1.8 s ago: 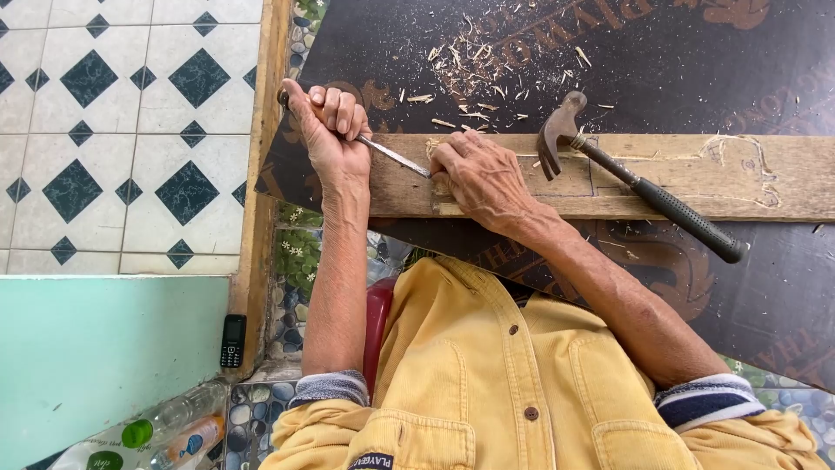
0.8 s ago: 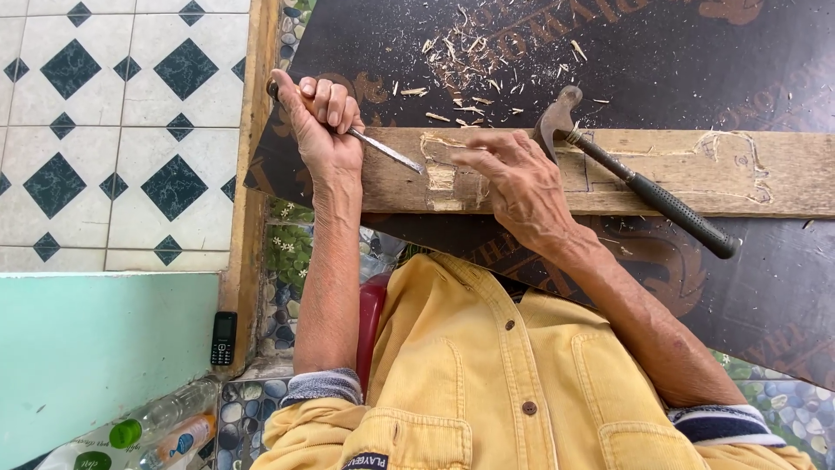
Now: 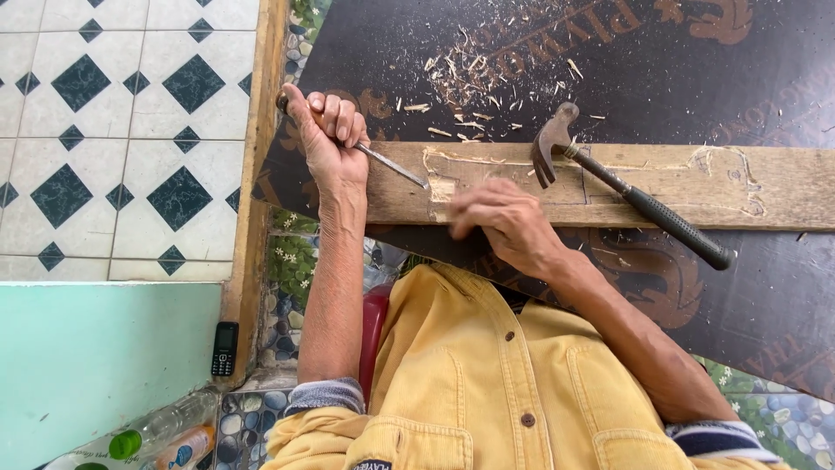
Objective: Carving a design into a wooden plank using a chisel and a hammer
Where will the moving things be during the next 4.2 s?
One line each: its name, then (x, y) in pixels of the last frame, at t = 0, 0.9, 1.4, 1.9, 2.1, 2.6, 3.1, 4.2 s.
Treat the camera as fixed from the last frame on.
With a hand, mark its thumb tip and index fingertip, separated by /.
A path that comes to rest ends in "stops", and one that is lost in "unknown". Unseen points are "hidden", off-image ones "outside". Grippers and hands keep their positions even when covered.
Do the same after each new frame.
wood-handled chisel: (352, 144) (352, 143) (355, 148) (353, 148) (355, 145) (356, 146) (381, 143) (425, 145)
left hand: (287, 95)/(318, 112) (281, 94)/(315, 106) (286, 98)/(318, 112) (285, 95)/(318, 113) (287, 93)/(322, 111) (291, 94)/(323, 114) (350, 85)/(367, 122) (452, 121)/(454, 120)
right hand: (480, 208)/(447, 210) (463, 251)/(449, 253) (450, 257)/(437, 199) (455, 239)/(460, 140) (458, 243)/(453, 148) (481, 205)/(446, 194) (486, 202)/(466, 193) (600, 187)/(625, 148)

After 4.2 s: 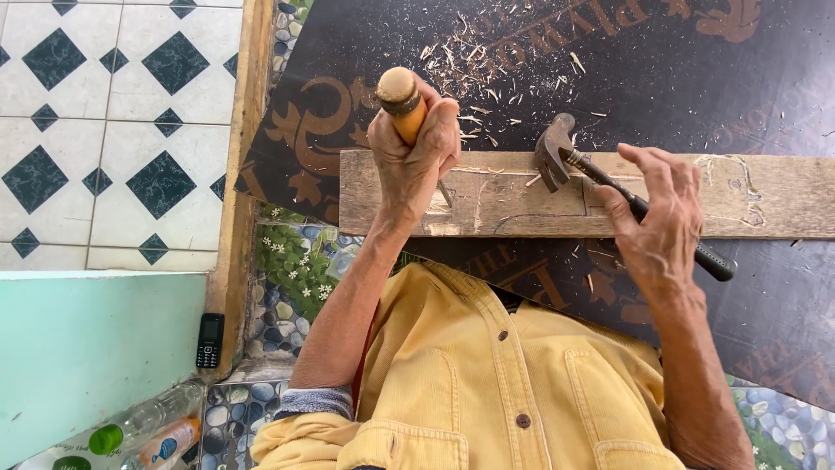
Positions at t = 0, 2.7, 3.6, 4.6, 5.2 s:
wood-handled chisel: (420, 141) (458, 163) (466, 167) (511, 176) (404, 139)
claw hammer with black grip: (624, 196) hidden (724, 101) (657, 201) (644, 200)
left hand: (450, 116)/(452, 114) (514, 157)/(506, 137) (521, 160)/(508, 147) (555, 172)/(555, 160) (427, 116)/(431, 110)

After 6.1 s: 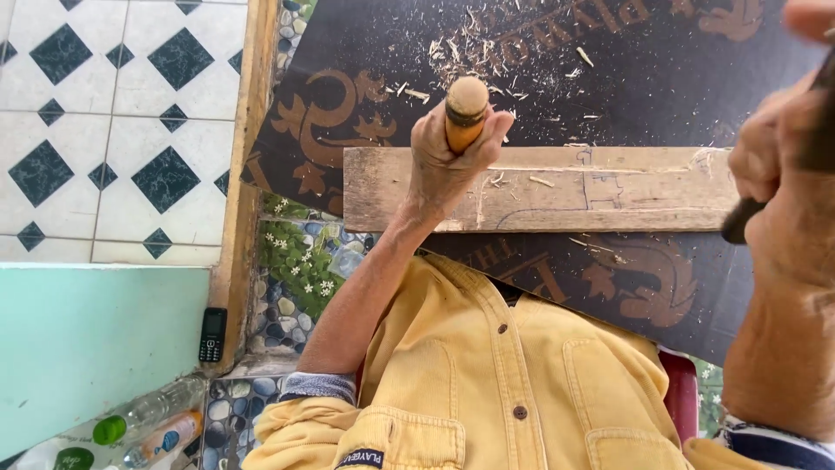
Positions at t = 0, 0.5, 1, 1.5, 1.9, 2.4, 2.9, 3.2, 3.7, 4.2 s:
wood-handled chisel: (459, 144) (456, 149) (457, 147) (453, 146) (458, 145) (386, 132) (445, 148) (462, 159) (525, 195) (548, 199)
claw hammer with black grip: (806, 137) outside (631, 88) (618, 127) (607, 133) (634, 191) (629, 194) (628, 193) (634, 196) (748, 249)
left hand: (505, 129)/(490, 119) (504, 132)/(487, 125) (503, 131)/(484, 129) (495, 132)/(483, 123) (501, 133)/(487, 117) (418, 106)/(412, 109) (486, 126)/(478, 116) (510, 142)/(492, 123) (573, 200)/(558, 183) (599, 200)/(591, 173)
right hand: (765, 80)/(748, 53) (802, 66)/(778, 87) (652, 105)/(648, 91) (610, 150)/(599, 107) (613, 124)/(588, 93) (608, 189)/(618, 163) (603, 190)/(609, 171) (603, 187)/(608, 172) (606, 188)/(609, 170) (739, 234)/(721, 220)

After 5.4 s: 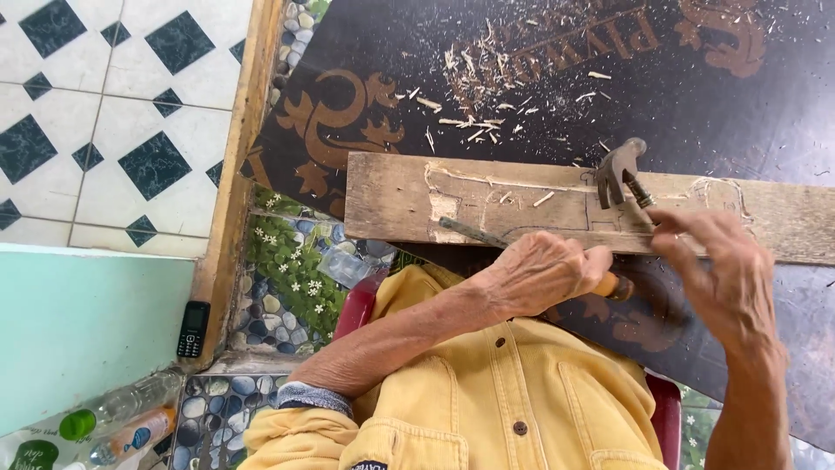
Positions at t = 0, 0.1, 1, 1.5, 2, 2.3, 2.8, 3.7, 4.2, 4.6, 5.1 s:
wood-handled chisel: (535, 256) (534, 254) (543, 252) (554, 237) (538, 225) (545, 231) (544, 234) (508, 253) (524, 252) (506, 251) (518, 255)
left hand: (579, 250)/(577, 266) (574, 249)/(572, 260) (409, 179)/(396, 155) (397, 171)/(392, 154) (389, 165)/(391, 156) (380, 157)/(392, 153) stops
right hand: (650, 248)/(648, 213) (624, 279)/(625, 222) (569, 275)/(558, 250) (576, 258)/(552, 224) (552, 224)/(544, 225) (564, 248)/(541, 223) (569, 253)/(548, 231) (518, 279)/(507, 254) (539, 276)/(526, 251) (520, 276)/(509, 252) (531, 277)/(520, 253)

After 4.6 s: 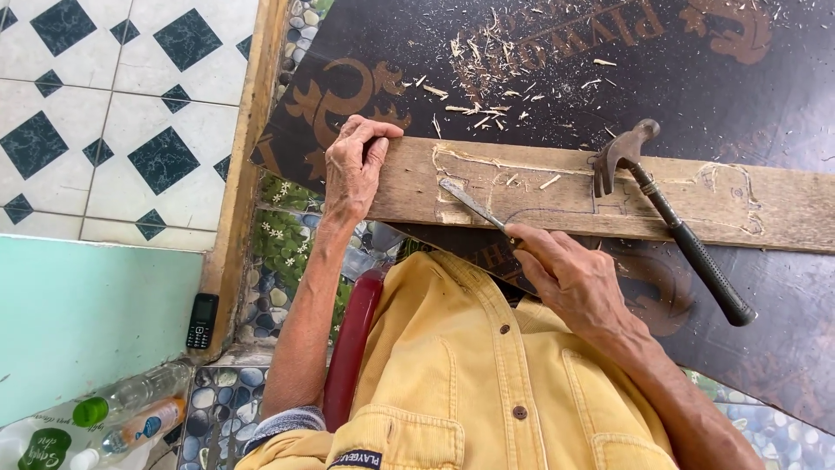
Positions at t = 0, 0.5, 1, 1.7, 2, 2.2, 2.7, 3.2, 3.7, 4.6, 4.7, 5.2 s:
wood-handled chisel: (510, 234) (523, 237) (547, 211) (536, 217) (531, 218) (520, 214) (526, 231) (515, 227) (524, 226) (514, 212) (515, 214) (427, 132)
left hand: (383, 137)/(401, 135) (383, 137)/(400, 135) (383, 139)/(398, 134) (384, 137)/(399, 134) (384, 136)/(401, 132) (384, 135)/(402, 131) (385, 133)/(402, 131) (384, 131)/(402, 130) (385, 131)/(403, 129) (450, 184)/(450, 170) (473, 200)/(482, 169) (457, 128)/(438, 94)
right hand: (525, 258)/(514, 234) (535, 259)/(524, 235) (566, 236)/(550, 211) (553, 235)/(533, 209) (546, 230)/(526, 208) (535, 232)/(515, 209) (535, 248)/(517, 222) (528, 248)/(514, 222) (538, 253)/(526, 224) (519, 237)/(522, 198) (522, 239)/(529, 187) (630, 230)/(669, 154)

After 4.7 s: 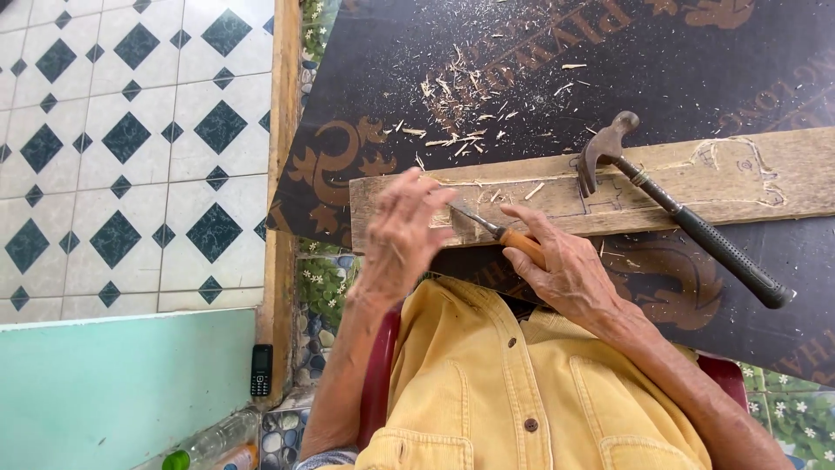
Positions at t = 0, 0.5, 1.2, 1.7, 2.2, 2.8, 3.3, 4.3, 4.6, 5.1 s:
wood-handled chisel: (497, 231) (376, 182) (390, 157) (391, 162) (395, 170) (404, 173) (403, 173) (404, 170) (356, 167) (354, 174)
claw hammer with black grip: (673, 208) (673, 208) (672, 206) (672, 206) (672, 206) (670, 207) (638, 150) (545, 155) (601, 213) (609, 232)
left hand: (456, 225)/(457, 195) (401, 173)/(380, 147) (376, 141)/(380, 111) (356, 148)/(388, 122) (373, 168)/(406, 153) (431, 147)/(422, 146) (434, 141)/(431, 131) (433, 143)/(425, 152) (352, 129)/(359, 112) (341, 134)/(354, 117)
right hand: (509, 254)/(505, 203) (607, 229)/(633, 147) (632, 204)/(651, 161) (630, 204)/(649, 162) (631, 204)/(648, 163) (646, 196)/(657, 186) (605, 157)/(602, 108) (519, 173)/(501, 128) (567, 210)/(564, 173) (573, 226)/(570, 193)

